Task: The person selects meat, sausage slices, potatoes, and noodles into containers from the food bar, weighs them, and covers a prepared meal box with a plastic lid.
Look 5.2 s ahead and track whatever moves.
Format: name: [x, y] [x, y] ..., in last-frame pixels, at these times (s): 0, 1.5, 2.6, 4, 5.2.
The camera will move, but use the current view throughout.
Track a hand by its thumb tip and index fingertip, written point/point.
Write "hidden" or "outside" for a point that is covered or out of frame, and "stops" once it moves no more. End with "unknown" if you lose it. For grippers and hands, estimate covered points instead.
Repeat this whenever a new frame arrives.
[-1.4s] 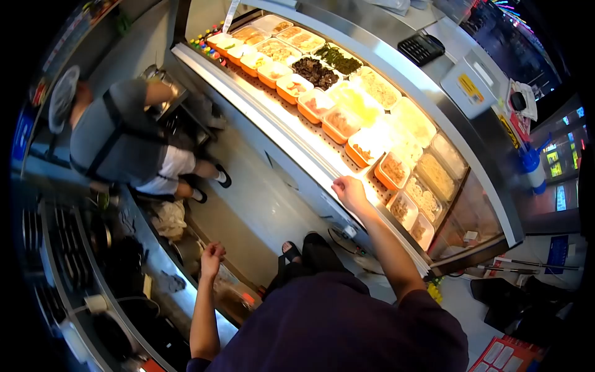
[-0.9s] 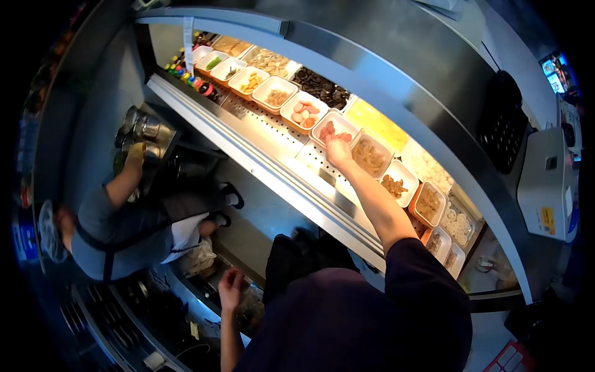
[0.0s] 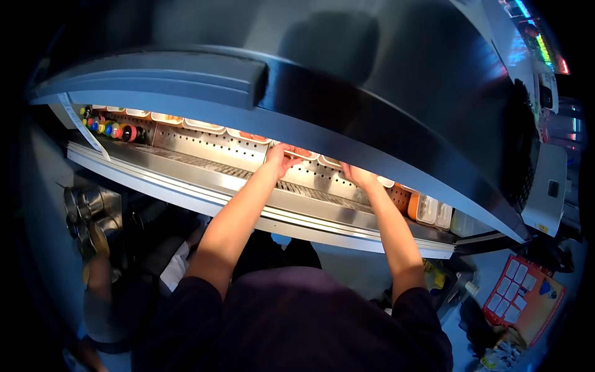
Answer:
orange and white food tub: [297, 153] [273, 177] [324, 207] [332, 204] [238, 222]
clear plastic lid: hidden [343, 148] [346, 133] stops
raw meat slices: [297, 152] [270, 177] [318, 201] [329, 206] [238, 217]
left hand: [292, 143]/[295, 144] [259, 214]/[251, 185] [311, 238]/[311, 204] [315, 240]/[309, 206] [229, 250]/[222, 231]
right hand: [343, 160]/[344, 149] [341, 157]/[348, 149] [328, 222]/[348, 203] [400, 224]/[398, 222] [309, 63]/[311, 63]

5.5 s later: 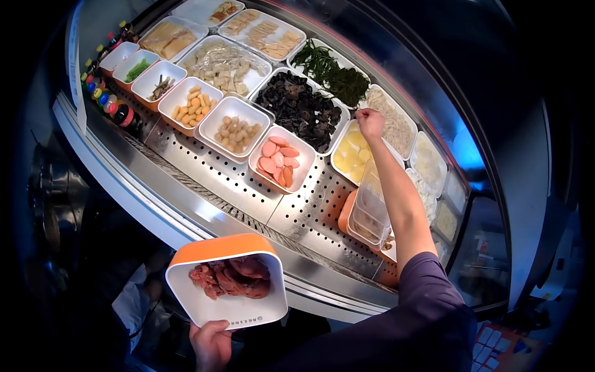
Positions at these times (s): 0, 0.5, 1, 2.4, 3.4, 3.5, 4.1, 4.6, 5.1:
orange and white food tub: [228, 283] [226, 282] [227, 282] outside outside outside outside stops
raw meat slices: [231, 278] [229, 277] [230, 276] outside outside outside outside stops
left hand: [219, 324]/[207, 292] [216, 322]/[205, 290] [219, 323]/[206, 289] outside outside outside outside outside unknown
right hand: [358, 112]/[357, 113] [356, 116]/[355, 116] [366, 120]/[362, 118] outside outside unknown

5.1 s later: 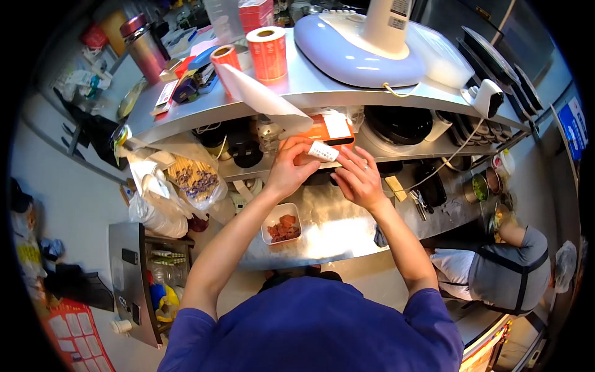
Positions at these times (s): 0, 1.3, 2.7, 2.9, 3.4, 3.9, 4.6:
printed paper order slip: [323, 152] [363, 280] outside outside outside outside [495, 353]
left hand: [317, 164]/[313, 152] [347, 306]/[382, 280] outside outside outside outside [493, 353]/[488, 356]
right hand: [337, 174]/[340, 169] [384, 262]/[387, 258] outside outside outside outside outside

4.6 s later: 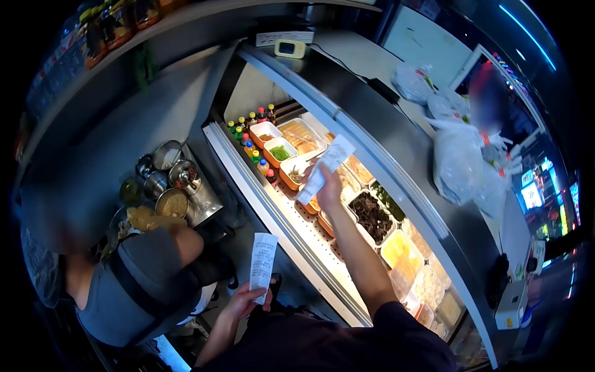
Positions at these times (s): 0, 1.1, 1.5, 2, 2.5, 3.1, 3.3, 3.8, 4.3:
printed paper order slip: [262, 267] [256, 223] [273, 217] [319, 221] [326, 217] [312, 187] [296, 147] [303, 130] [307, 131]
printed paper order slip: [325, 168] [287, 116] stops
left hand: [262, 289]/[272, 281] [253, 236]/[264, 229] [270, 234]/[281, 221] [321, 243]/[331, 226] [331, 241]/[340, 223] [307, 195]/[314, 199] [293, 153]/[299, 159] [300, 131]/[304, 137] [278, 260]/[282, 252]
right hand: [322, 164]/[312, 162] [302, 101]/[293, 101] [323, 235]/[326, 235] [371, 300]/[374, 301] [372, 301]/[375, 302] [371, 300]/[376, 301] [370, 298]/[374, 300] [369, 299]/[374, 302] [364, 289]/[370, 289]

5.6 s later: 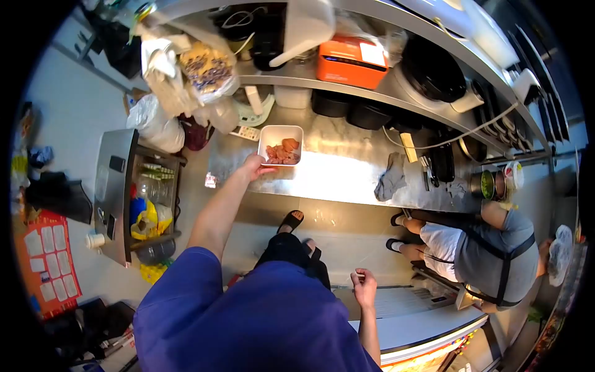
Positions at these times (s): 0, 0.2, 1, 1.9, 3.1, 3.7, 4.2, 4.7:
orange and white food tub: [280, 146] [255, 172] [106, 141] [132, 43] outside outside outside outside
raw meat slices: [283, 152] [264, 172] [133, 157] [140, 63] outside outside outside outside
left hand: [266, 161]/[269, 153] [237, 195]/[236, 176] [90, 159]/[98, 149] [117, 51]/[127, 50] outside outside outside outside
right hand: [355, 274]/[359, 272] [331, 245]/[334, 242] [117, 143]/[118, 141] [241, 22]/[240, 23] outside outside outside outside

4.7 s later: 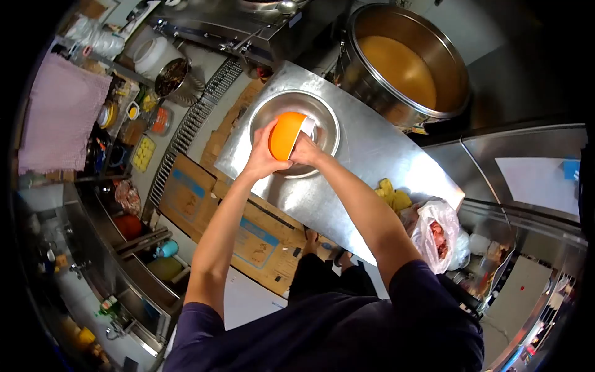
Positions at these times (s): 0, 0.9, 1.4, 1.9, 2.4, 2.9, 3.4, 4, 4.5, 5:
orange and white food tub: [291, 137] [251, 133] [326, 185] [321, 254] [252, 254] [204, 259] [166, 261] [161, 259] [148, 257] [164, 259]
raw meat slices: [327, 197] [301, 138] stops
yellow cloth: [393, 196] [393, 196] [393, 196] [384, 200] [283, 235] [221, 227] [184, 230] [167, 247] [160, 248] [167, 230]
left hand: [287, 163]/[277, 119] [254, 153]/[221, 128] [303, 216]/[304, 185] [312, 283]/[305, 254] [246, 280]/[223, 235] unknown
right hand: [279, 152]/[274, 132] [374, 209]/[377, 203] [424, 267]/[426, 270] [378, 217]/[387, 201] [284, 253]/[283, 239] [224, 254]/[222, 243] [181, 246]/[180, 240] [155, 246]/[153, 247] [145, 246]/[143, 239] [166, 240]/[165, 234]

